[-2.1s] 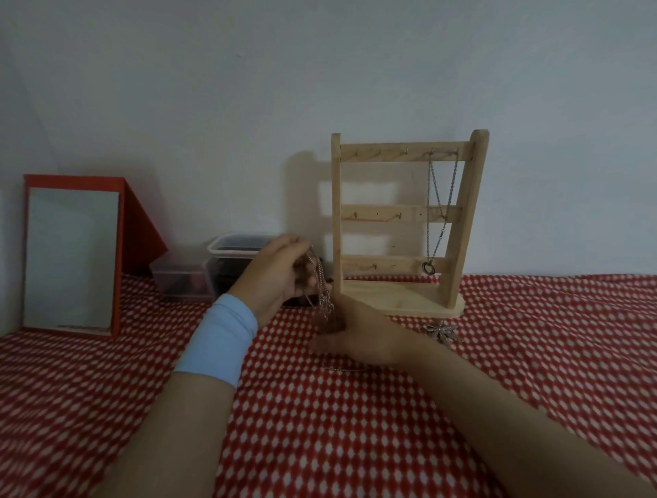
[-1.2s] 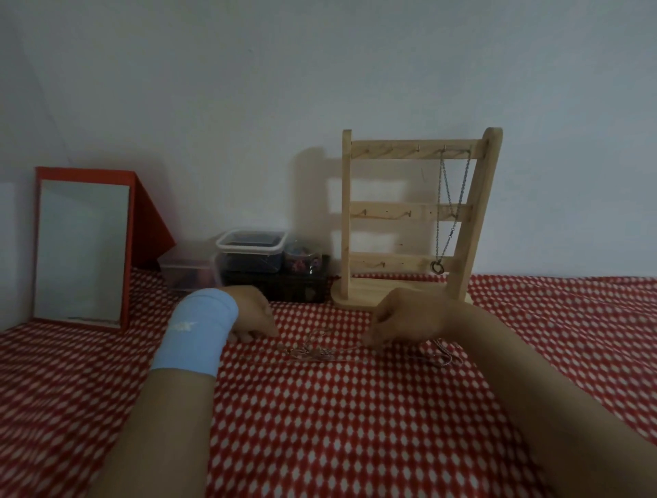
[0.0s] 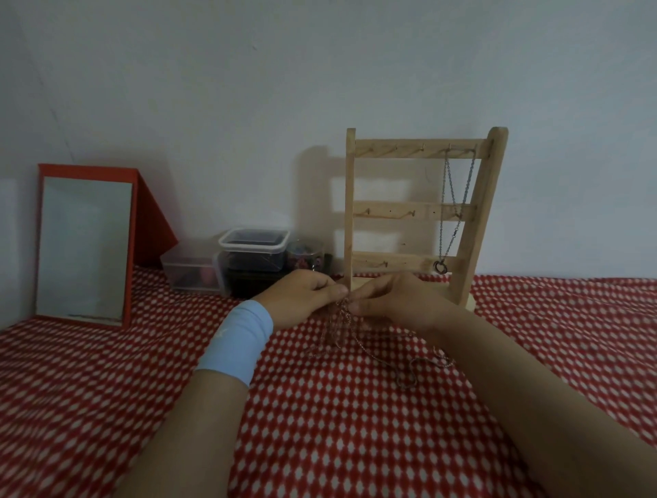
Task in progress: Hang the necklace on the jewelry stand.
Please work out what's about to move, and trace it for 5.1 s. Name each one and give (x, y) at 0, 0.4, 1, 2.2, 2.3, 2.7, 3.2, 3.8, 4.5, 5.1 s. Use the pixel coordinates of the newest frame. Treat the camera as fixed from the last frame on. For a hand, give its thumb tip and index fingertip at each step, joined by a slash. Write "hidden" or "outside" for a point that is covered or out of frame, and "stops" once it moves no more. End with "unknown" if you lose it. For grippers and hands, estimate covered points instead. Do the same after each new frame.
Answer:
silver necklace with leaf pendant: (361, 347) (356, 348) (364, 346) (367, 347) (366, 345) (365, 346) (368, 344) (367, 346) (371, 346) (375, 348)
left hand: (348, 285)/(347, 303) (345, 263)/(353, 282) (360, 296)/(356, 293) (363, 276)/(357, 286) (360, 281)/(356, 283) (347, 273)/(350, 290) (350, 269)/(355, 287) (347, 288)/(348, 305) (353, 282)/(353, 305) (332, 266)/(334, 283)
right hand: (353, 307)/(348, 308) (345, 307)/(342, 306) (358, 279)/(347, 290) (357, 265)/(358, 288) (357, 265)/(359, 288) (355, 282)/(352, 283) (357, 282)/(353, 283) (348, 294)/(345, 295) (364, 278)/(368, 299) (363, 273)/(365, 299)

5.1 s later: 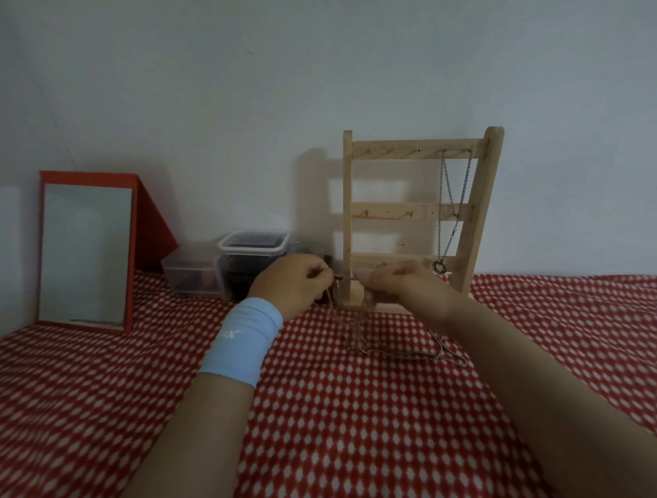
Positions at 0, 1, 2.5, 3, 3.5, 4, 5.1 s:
silver necklace with leaf pendant: (375, 349) (372, 343) (392, 350) (392, 350) (406, 354) (438, 343) (438, 343)
short thin metal chain: hidden hidden (289, 306) (321, 337) (311, 296) (330, 299) (331, 256)
left hand: (331, 268)/(333, 284) (334, 252)/(344, 258) (239, 290)/(231, 296) (312, 357)/(310, 340) (294, 278)/(297, 286) (324, 257)/(324, 262) (320, 223)/(327, 227)
right hand: (362, 274)/(363, 300) (358, 270)/(348, 270) (374, 263)/(363, 270) (327, 344)/(333, 327) (382, 326)/(390, 320) (332, 281)/(321, 293) (332, 280)/(314, 269)

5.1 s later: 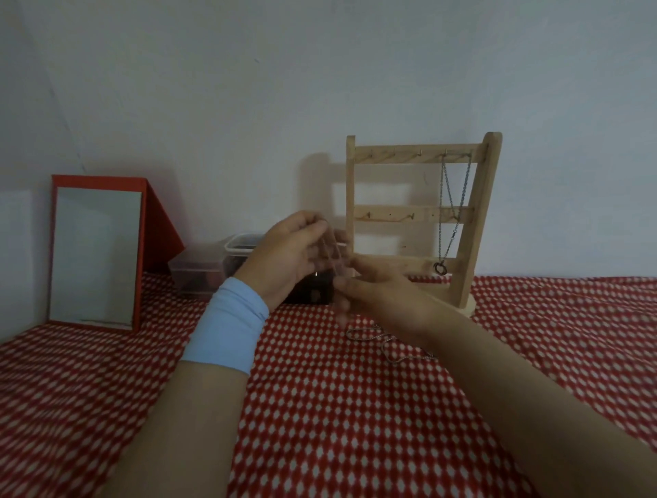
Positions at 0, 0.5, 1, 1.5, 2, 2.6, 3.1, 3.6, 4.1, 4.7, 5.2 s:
silver necklace with leaf pendant: (395, 351) (395, 351) (395, 351) (395, 351) (395, 351) (395, 351) (395, 351) (396, 331) (395, 359) stops
short thin metal chain: (335, 257) (347, 272) (411, 251) (416, 200) (402, 203) (402, 218) stops
thin metal chain: hidden (377, 335) (377, 335) (377, 335) (377, 335) (377, 335) (374, 330) (371, 325) (368, 321) (366, 275) (358, 305)
left hand: (324, 224)/(332, 229) (299, 241)/(316, 243) (392, 252)/(395, 275) (362, 211)/(368, 231) (362, 219)/(353, 250) (378, 304)/(376, 309) (359, 295)/(358, 307) (319, 238)/(323, 250) (360, 310)/(365, 310) (355, 271)/(368, 285) (346, 306)/(340, 310)
right hand: (335, 280)/(318, 269) (377, 261)/(374, 283) (400, 248)/(403, 264) (445, 197)/(436, 216) (428, 231)/(434, 259) (404, 273)/(415, 294) (376, 321)/(365, 314) (387, 308)/(372, 318) (376, 320)/(381, 325) (377, 285)/(370, 288) (377, 286)/(370, 304)

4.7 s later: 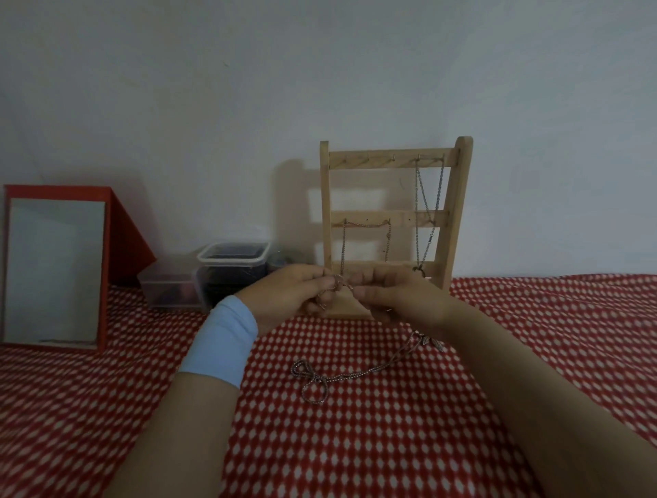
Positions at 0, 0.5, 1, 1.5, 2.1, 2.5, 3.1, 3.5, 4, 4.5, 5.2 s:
silver necklace with leaf pendant: (368, 372) (368, 372) (368, 372) (368, 372) (368, 372) (368, 372) (368, 372) (368, 372) (368, 372) (358, 352) (392, 337)
thin metal chain: (344, 282) (337, 314) (359, 273) (418, 221) (445, 151) (432, 136) (375, 139) (371, 153) (376, 157) stops
left hand: (332, 278)/(346, 293) (324, 315)/(319, 319) (353, 274)/(356, 299) (382, 221)/(387, 242) (402, 156)/(405, 176) (388, 136)/(386, 161) (334, 152)/(328, 190) (337, 191)/(343, 217) (371, 355)/(364, 345) (317, 366)/(315, 349) (390, 337)/(394, 346)
right hand: (355, 292)/(349, 296) (355, 293)/(349, 311) (371, 266)/(372, 285) (440, 213)/(439, 240) (470, 145)/(473, 171) (460, 140)/(470, 179) (406, 134)/(421, 172) (398, 197)/(403, 225) (379, 357)/(366, 349) (406, 337)/(385, 336) (391, 347)/(390, 355)

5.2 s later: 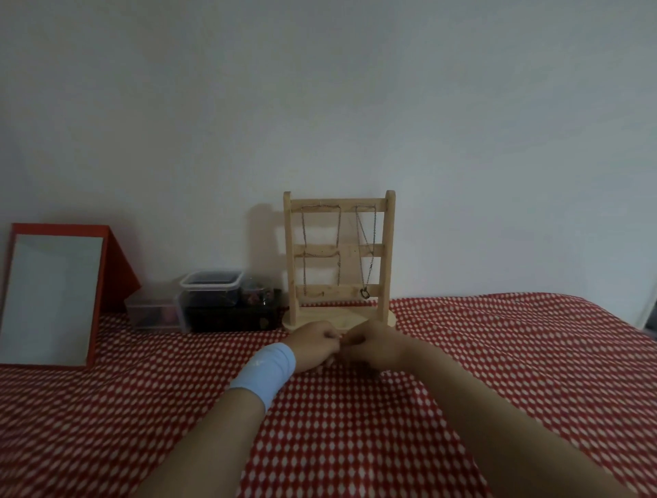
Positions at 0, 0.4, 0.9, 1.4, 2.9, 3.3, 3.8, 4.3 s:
silver necklace with leaf pendant: (340, 344) (307, 342) (325, 342) (340, 315) (322, 302) (340, 268) (343, 234) (345, 255)
left hand: (338, 343)/(340, 349) (270, 337)/(268, 347) (298, 298)/(302, 308) (275, 263)/(275, 279) (328, 206)/(339, 221) (313, 222)/(308, 241) (313, 201)/(316, 208) (315, 222)/(323, 231)
right hand: (338, 350)/(338, 357) (335, 342)/(339, 353) (304, 303)/(295, 310) (348, 275)/(346, 299) (338, 229)/(331, 234) (371, 217)/(395, 233) (370, 201)/(363, 208) (359, 224)/(357, 238)

